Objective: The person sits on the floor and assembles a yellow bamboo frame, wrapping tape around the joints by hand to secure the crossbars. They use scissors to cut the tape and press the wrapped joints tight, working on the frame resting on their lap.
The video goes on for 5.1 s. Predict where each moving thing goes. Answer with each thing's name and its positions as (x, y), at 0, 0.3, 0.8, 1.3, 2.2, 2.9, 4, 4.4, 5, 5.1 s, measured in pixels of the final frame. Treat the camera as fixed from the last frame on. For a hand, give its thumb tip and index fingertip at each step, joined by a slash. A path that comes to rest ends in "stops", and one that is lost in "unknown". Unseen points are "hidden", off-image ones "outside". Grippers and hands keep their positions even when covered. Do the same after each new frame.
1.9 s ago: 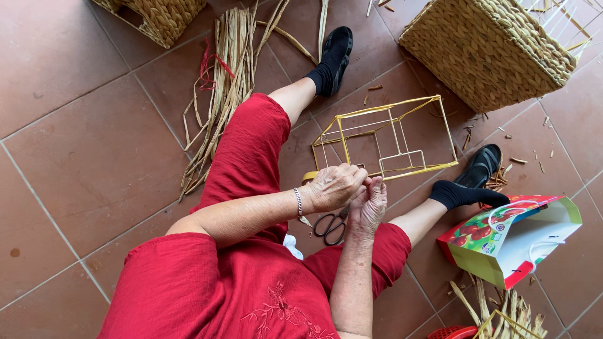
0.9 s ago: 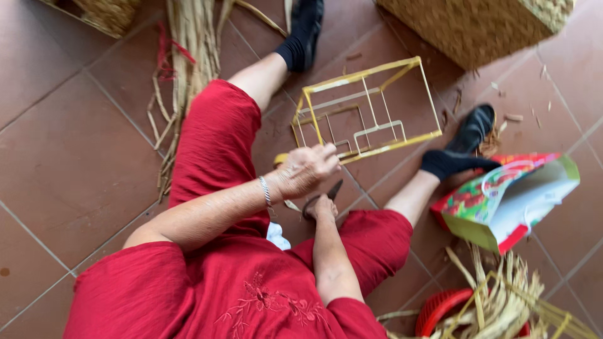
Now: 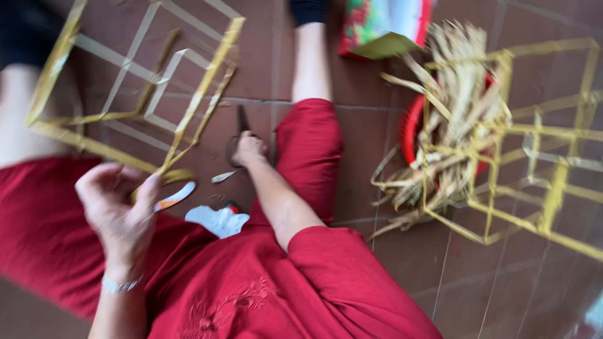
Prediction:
yellow taped wire frame: (137, 85) (163, 93) (150, 81) (152, 78) (154, 61) (144, 64) (185, 38) (197, 41) (200, 53) (200, 53)
roll of yellow tape: (171, 189) (156, 201) (156, 196) (174, 170) (194, 167) (198, 181) (109, 117) (180, 171) (217, 154) (219, 149)
black scissors: (241, 137) (248, 139) (261, 153) (216, 187) (198, 181) (222, 158) (243, 170) stops
left hand: (153, 176)/(118, 168) (133, 192)/(135, 179) (145, 175)/(144, 171) (164, 160)/(163, 156) (187, 159)/(187, 158) (191, 182)/(188, 175) (114, 114)/(110, 112) (171, 155)/(171, 146) (222, 161)/(213, 137) (232, 168)/(216, 130)
right hand: (232, 153)/(251, 123) (230, 143)/(247, 116) (249, 121)/(226, 123) (224, 182)/(212, 159) (205, 180)/(197, 150) (217, 158)/(220, 134) (225, 98)/(220, 82) (193, 107)/(185, 97) (232, 136)/(241, 135) (246, 125)/(255, 128)

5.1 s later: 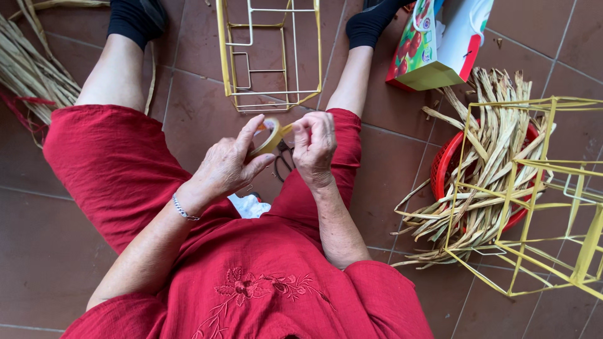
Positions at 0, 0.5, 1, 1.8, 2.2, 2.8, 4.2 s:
yellow taped wire frame: (271, 49) (268, 48) (270, 46) (267, 46) (268, 46) (264, 13) outside
roll of yellow tape: (264, 137) (275, 122) (274, 118) (201, 113) (166, 111) (185, 90) (205, 94)
black scissors: (282, 162) (282, 162) (282, 162) (282, 162) (282, 162) (282, 162) (282, 145)
left hand: (270, 157)/(266, 119) (279, 137)/(278, 109) (267, 134)/(266, 108) (234, 102)/(202, 101) (229, 103)/(235, 98) (244, 96)/(246, 89) (271, 88)/(260, 88)
right hand: (294, 120)/(301, 125) (319, 99)/(322, 101) (320, 95)/(334, 89) (317, 97)/(324, 96) (314, 98)/(307, 94) (311, 74)/(315, 72) (268, 138)/(269, 133)

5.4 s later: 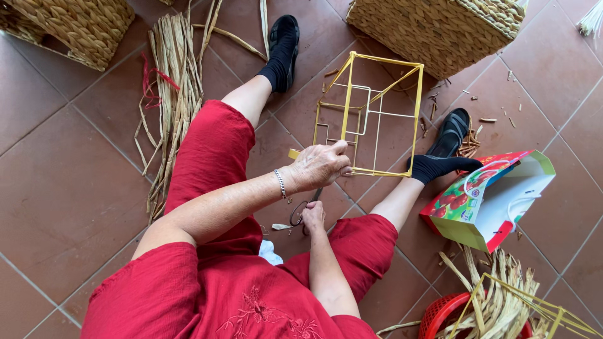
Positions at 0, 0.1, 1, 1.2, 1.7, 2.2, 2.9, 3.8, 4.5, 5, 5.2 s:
yellow taped wire frame: (369, 115) (370, 116) (371, 137) (371, 140) (376, 143) (377, 143) (377, 142) (376, 149) (349, 135) (351, 147) (354, 146)
roll of yellow tape: (295, 154) (295, 156) hidden hidden hidden hidden (312, 179) (296, 215) (286, 208) (294, 195) (295, 182)
black scissors: (306, 207) (305, 208) (319, 226) (321, 230) (320, 216) (322, 207) (319, 204) (284, 232) (288, 225) stops
left hand: (350, 172)/(342, 167) (351, 173)/(346, 165) (327, 166)/(331, 159) (327, 167)/(331, 155) (321, 162)/(318, 160) (323, 167)/(318, 164) (320, 172)/(316, 168) (313, 208)/(311, 203) (299, 202)/(297, 195) (296, 191)/(295, 185) (303, 175)/(303, 169)
right hand: (304, 202)/(307, 198) (303, 201)/(308, 199) (301, 228)/(312, 225) (307, 232)/(321, 228) (317, 225)/(312, 210) (314, 207)/(316, 206) (311, 202)/(317, 199) (279, 225)/(286, 213) (307, 193)/(327, 175) (384, 194)/(397, 189) (361, 199)/(368, 194)

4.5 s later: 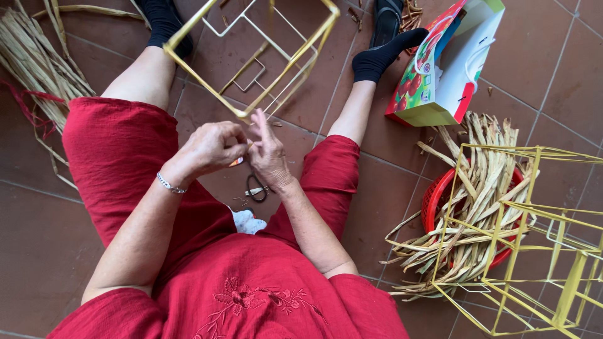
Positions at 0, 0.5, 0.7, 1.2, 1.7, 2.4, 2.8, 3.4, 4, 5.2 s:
yellow taped wire frame: (256, 52) (257, 62) (265, 60) (277, 67) (262, 67) (268, 72) stops
roll of yellow tape: (236, 160) (235, 144) (229, 131) hidden hidden hidden (234, 143) (203, 154) (232, 121) (201, 129)
left hand: (245, 149)/(242, 142) (234, 139)/(232, 134) (233, 119)/(230, 113) (242, 117)/(239, 113) (249, 138)/(248, 129) (249, 145)/(246, 135) (234, 177)/(224, 158) (229, 154)/(220, 149) (247, 125)/(230, 119) (255, 100)/(251, 99)
right hand: (252, 136)/(263, 108) (314, 98)/(326, 86) (299, 116)/(306, 107) (274, 129)/(284, 110) (276, 137)/(283, 114) (259, 134)/(258, 129) (278, 117)/(278, 115) (307, 96)/(311, 97) (305, 64)/(311, 69) (294, 71)/(289, 69)

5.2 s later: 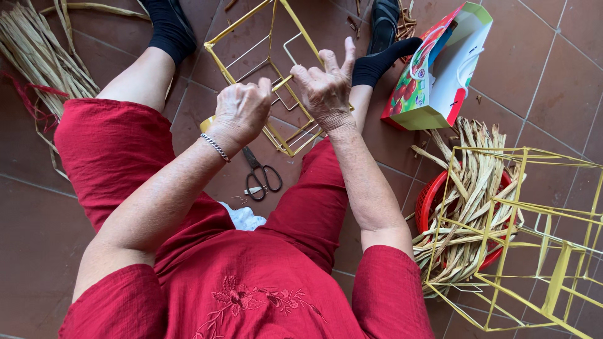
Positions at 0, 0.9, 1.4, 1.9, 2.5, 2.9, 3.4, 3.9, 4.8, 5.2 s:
roll of yellow tape: (208, 125) hidden hidden (252, 120) (235, 116) (240, 117) (231, 120) (240, 123) (254, 129) (255, 130)
black scissors: (260, 174) (260, 174) (254, 174) (255, 173) (260, 189) (289, 136) (288, 129) (313, 119) (295, 134) (296, 138)
left hand: (260, 99)/(257, 97) (265, 103)/(259, 104) (252, 108)/(253, 93) (253, 111)/(257, 94) (246, 119)/(234, 95) (250, 113)/(248, 108) (243, 115)/(241, 109) (254, 113)/(252, 114) (255, 112)/(256, 114) (257, 114)/(258, 114)
right hand: (299, 71)/(294, 70) (341, 118)/(346, 114) (248, 183)/(255, 178) (255, 180)/(259, 167) (254, 202)/(258, 179) (277, 146)/(293, 124) (278, 139)/(294, 118) (303, 133)/(308, 113) (279, 118)/(290, 146) (278, 125)/(289, 148)

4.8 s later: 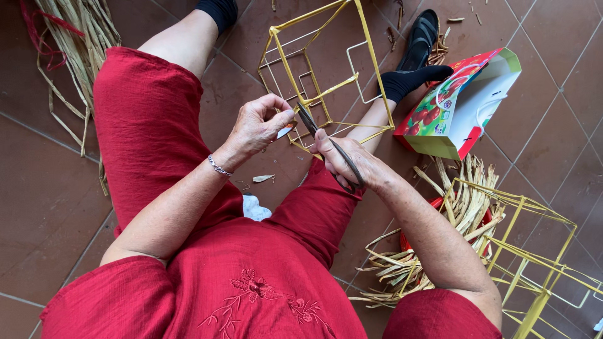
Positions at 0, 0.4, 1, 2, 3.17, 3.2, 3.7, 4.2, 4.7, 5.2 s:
yellow taped wire frame: (323, 77) (324, 77) (325, 77) (328, 82) (320, 89) (318, 93) (280, 117) (297, 105) (277, 94) (277, 94)
roll of yellow tape: (285, 129) (285, 129) (287, 133) (252, 127) (295, 106) (298, 102) (265, 78) (233, 55) (244, 127) (287, 173)
black scissors: (328, 146) (328, 149) (331, 149) (358, 168) (348, 164) (348, 162) (336, 155) (338, 138) (379, 150) (359, 193)
left hand: (291, 113)/(290, 114) (292, 115)/(292, 114) (293, 119)/(293, 119) (280, 148)/(284, 146) (317, 90)/(311, 87) (319, 87)/(313, 85) unknown
right hand: (321, 129)/(316, 154) (317, 135)/(314, 156) (325, 127)/(311, 142) (334, 163)/(346, 155) (345, 149)/(350, 146) (345, 148)/(349, 144) (332, 145)/(330, 139) (331, 129)/(331, 125) (368, 143)/(386, 134) (354, 194)/(369, 181)

